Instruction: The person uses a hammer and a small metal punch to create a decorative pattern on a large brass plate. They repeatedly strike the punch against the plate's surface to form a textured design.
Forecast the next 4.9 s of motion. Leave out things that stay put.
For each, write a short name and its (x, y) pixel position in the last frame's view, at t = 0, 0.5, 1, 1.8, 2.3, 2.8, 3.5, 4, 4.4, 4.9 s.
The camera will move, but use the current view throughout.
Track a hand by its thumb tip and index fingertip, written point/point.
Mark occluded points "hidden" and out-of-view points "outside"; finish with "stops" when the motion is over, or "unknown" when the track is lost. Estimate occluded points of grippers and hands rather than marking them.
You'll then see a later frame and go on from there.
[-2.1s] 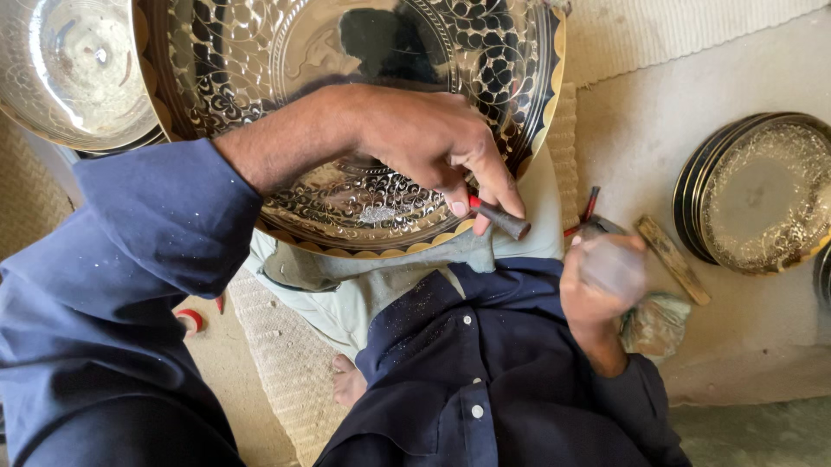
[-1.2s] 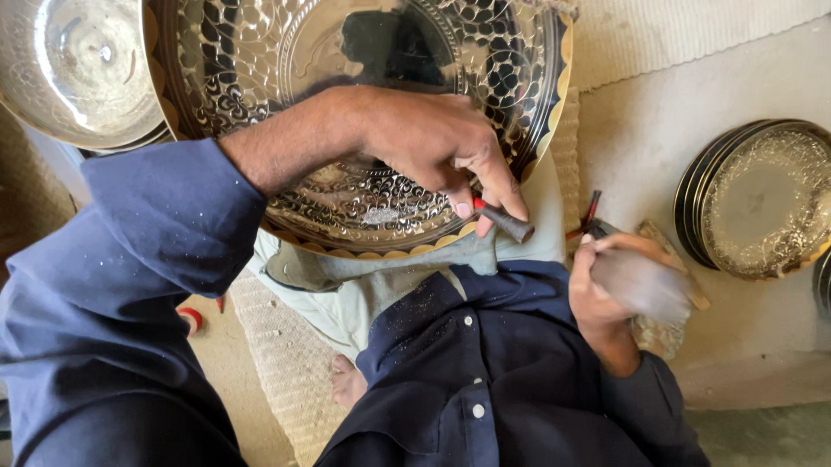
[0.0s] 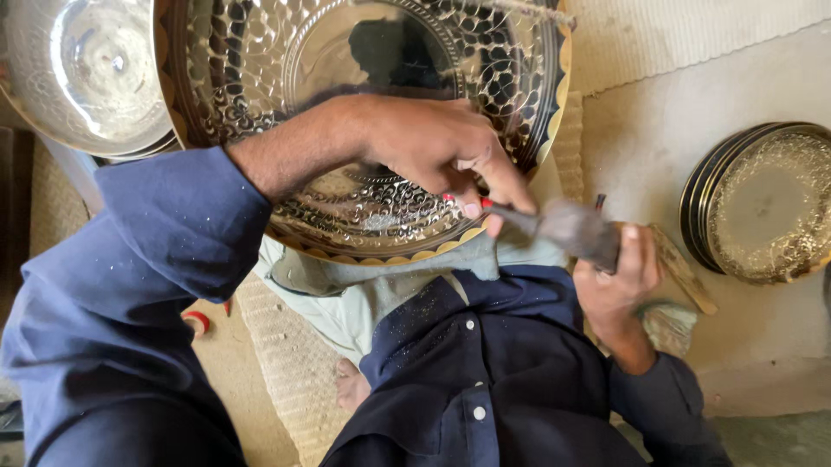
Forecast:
small metal punch with red band: (508, 214) (503, 217) (501, 184) (499, 184) (501, 188) (501, 187) (436, 88) (475, 121) (470, 117) (475, 128)
dark wooden bat-shaped hammer: (584, 237) (643, 293) (641, 217) (576, 213) (612, 210) (617, 224) (674, 216) (656, 182) (676, 174) (788, 149)
left hand: (476, 212)/(537, 214) (474, 212)/(535, 219) (469, 188)/(533, 181) (463, 188)/(526, 177) (464, 190)/(526, 182) (469, 190)/(530, 183) (429, 119)/(441, 70) (470, 154)/(496, 85) (484, 152)/(477, 77) (477, 163)/(468, 92)
right hand: (596, 241)/(623, 231) (605, 219)/(630, 225) (568, 237)/(651, 218) (598, 251)/(618, 219) (608, 220)/(661, 202) (632, 224)/(645, 214) (565, 217)/(625, 195) (570, 232)/(652, 180) (594, 227)/(676, 178) (719, 149)/(754, 140)

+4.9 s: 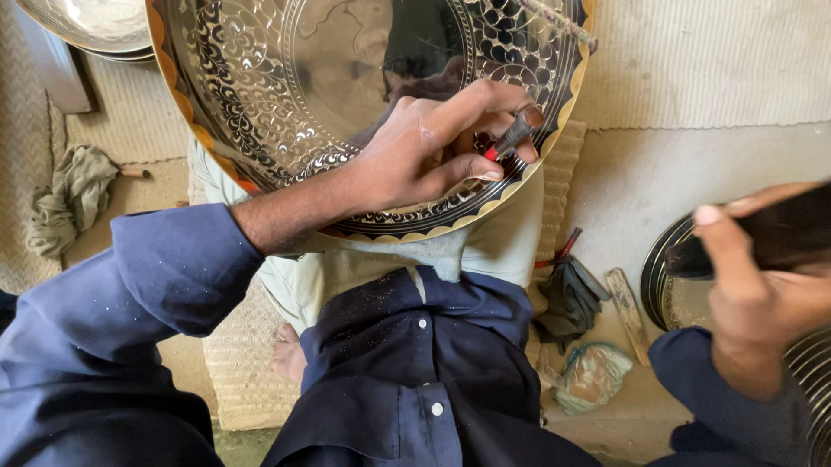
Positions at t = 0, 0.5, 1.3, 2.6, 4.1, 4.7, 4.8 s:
small metal punch with red band: (512, 136) (522, 146) (509, 130) (505, 134) (493, 122) (495, 112) (496, 108)
dark wooden bat-shaped hammer: (773, 236) (743, 133) (712, 96) (664, 94) (630, 98) (626, 80) (746, 62)
left hand: (501, 172)/(517, 99) (500, 177)/(537, 110) (498, 160)/(509, 91) (483, 157)/(510, 91) (503, 151)/(499, 83) (494, 145)/(481, 76) (494, 146)/(483, 74)
right hand: (712, 220)/(746, 219) (671, 189)/(732, 115) (669, 184)/(704, 76) (676, 169)/(717, 82) (691, 150)/(702, 136) (691, 147)/(697, 102) (696, 147)/(690, 92)

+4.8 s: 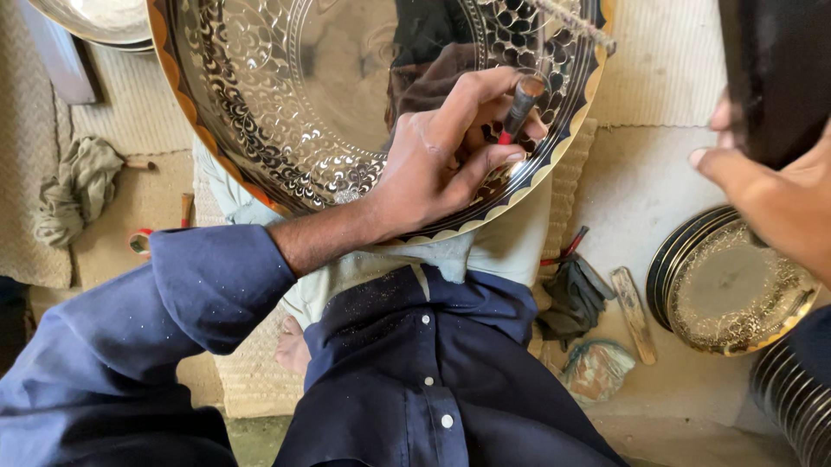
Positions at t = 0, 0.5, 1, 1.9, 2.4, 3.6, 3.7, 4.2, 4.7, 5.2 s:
small metal punch with red band: (517, 114) (515, 114) (515, 123) (504, 128) (370, 70) (466, 96) (464, 99) (470, 106) (471, 99) (473, 115)
dark wooden bat-shaped hammer: (779, 71) (709, 82) (640, 84) (630, 100) (673, 235) (708, 147) (716, 140) (576, 79) (678, 80) (579, 84)
left hand: (512, 152)/(506, 79) (510, 151)/(506, 73) (509, 154)/(506, 91) (510, 153)/(514, 93) (409, 100)/(360, 39) (481, 116)/(465, 60) (485, 121)/(466, 65) (485, 125)/(467, 78) (484, 122)/(469, 69) (479, 126)/(461, 62)
right hand: (717, 157)/(717, 100) (713, 147)/(739, 50) (706, 163)/(726, 114) (691, 178)/(721, 88) (548, 231)/(634, 210) (606, 224)/(673, 189) (618, 209)/(708, 155) (667, 146)/(661, 71) (675, 136)/(691, 111) (682, 144)/(682, 138)

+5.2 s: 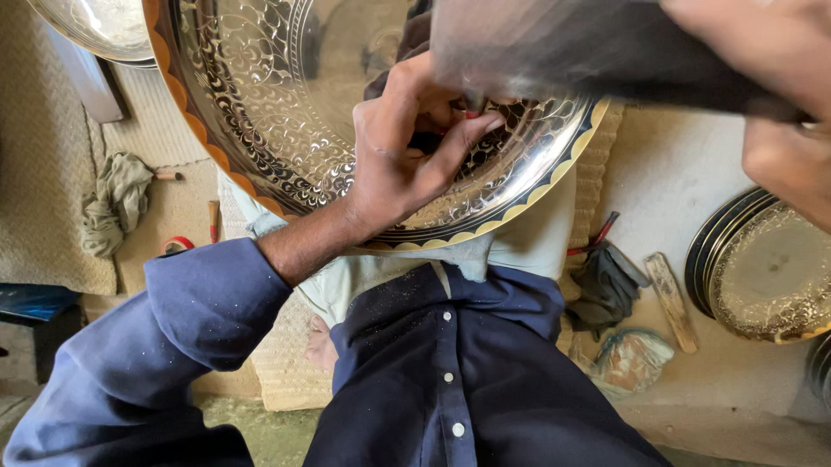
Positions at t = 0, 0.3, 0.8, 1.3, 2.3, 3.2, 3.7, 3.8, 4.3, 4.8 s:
small metal punch with red band: (474, 104) (471, 89) (477, 82) (474, 94) (450, 81) (446, 94) (455, 101) (455, 102) stops
dark wooden bat-shaped hammer: (604, 49) (734, 41) (810, 39) (631, 46) (784, 5) (645, 36) (773, 40) (598, 53) (685, 57) (744, 54)
left hand: (483, 114)/(455, 47) (487, 110)/(468, 51) (488, 107)/(471, 46) (482, 109)/(468, 44) (474, 104)/(453, 44) (462, 127)/(434, 76) (466, 125)/(445, 76) (466, 125)/(445, 76) (468, 124)/(447, 79) (466, 124)/(452, 74)
right hand: (729, 109)/(729, 103) (748, 120)/(752, 107) (745, 112)/(745, 104) (742, 99)/(740, 90) (742, 91)/(743, 80) (733, 87)/(735, 74) (722, 102)/(726, 80) (715, 100)/(717, 89) (683, 100)/(649, 19) (695, 116)/(689, 105)

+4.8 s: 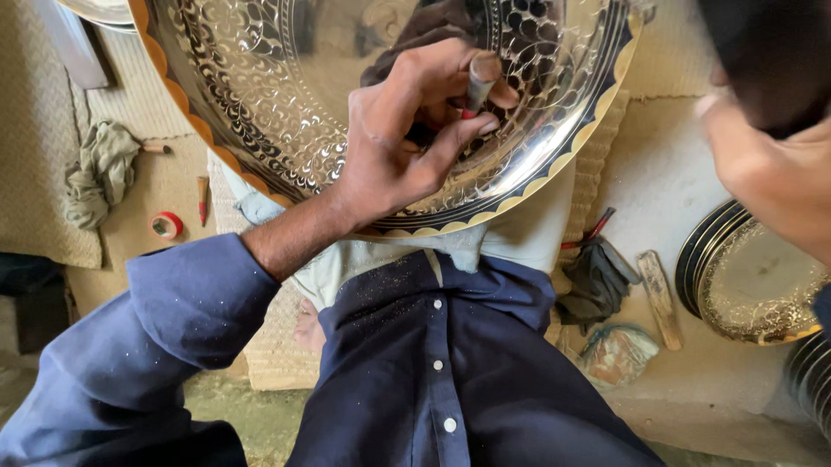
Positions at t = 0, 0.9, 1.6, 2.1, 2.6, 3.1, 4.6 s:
small metal punch with red band: (478, 90) (476, 106) (478, 86) (556, 61) (610, 165) (602, 185) (599, 192)
dark wooden bat-shaped hammer: (773, 54) (591, 54) (825, 41) (760, 248) (719, 298) (726, 358) (668, 232)
left hand: (480, 115)/(471, 60) (479, 121)/(474, 71) (485, 112)/(474, 51) (539, 100)/(580, 16) (553, 170)/(666, 152) (554, 184)/(654, 183) (556, 188)/(644, 198)
right hand: (714, 118)/(709, 106) (719, 132)/(716, 85) (752, 104)/(710, 8) (632, 218)/(781, 197) (588, 287)/(682, 278) (632, 300)/(761, 361) (659, 263)/(745, 264)

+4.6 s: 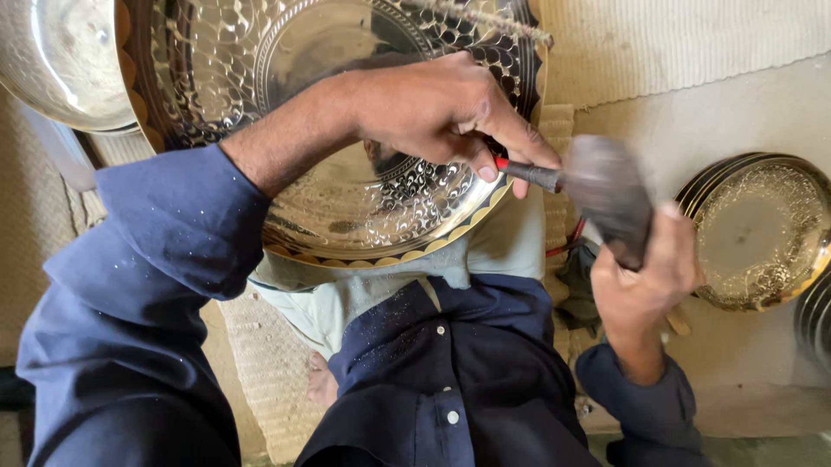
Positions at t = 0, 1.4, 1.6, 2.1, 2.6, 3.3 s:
small metal punch with red band: (527, 173) (511, 105) (513, 126) (514, 130) (515, 131) (520, 135)
dark wooden bat-shaped hammer: (614, 204) (625, 215) (639, 190) (678, 150) (623, 145) (623, 144)
left hand: (493, 178)/(564, 169) (492, 139)/(537, 76) (490, 151)/(544, 102) (483, 151)/(536, 105) (488, 152)/(539, 111) (490, 154)/(550, 113)
right hand: (619, 236)/(681, 213) (541, 235)/(604, 216) (559, 234)/(645, 205) (601, 209)/(722, 183) (621, 192)/(681, 149) (637, 200)/(700, 149)

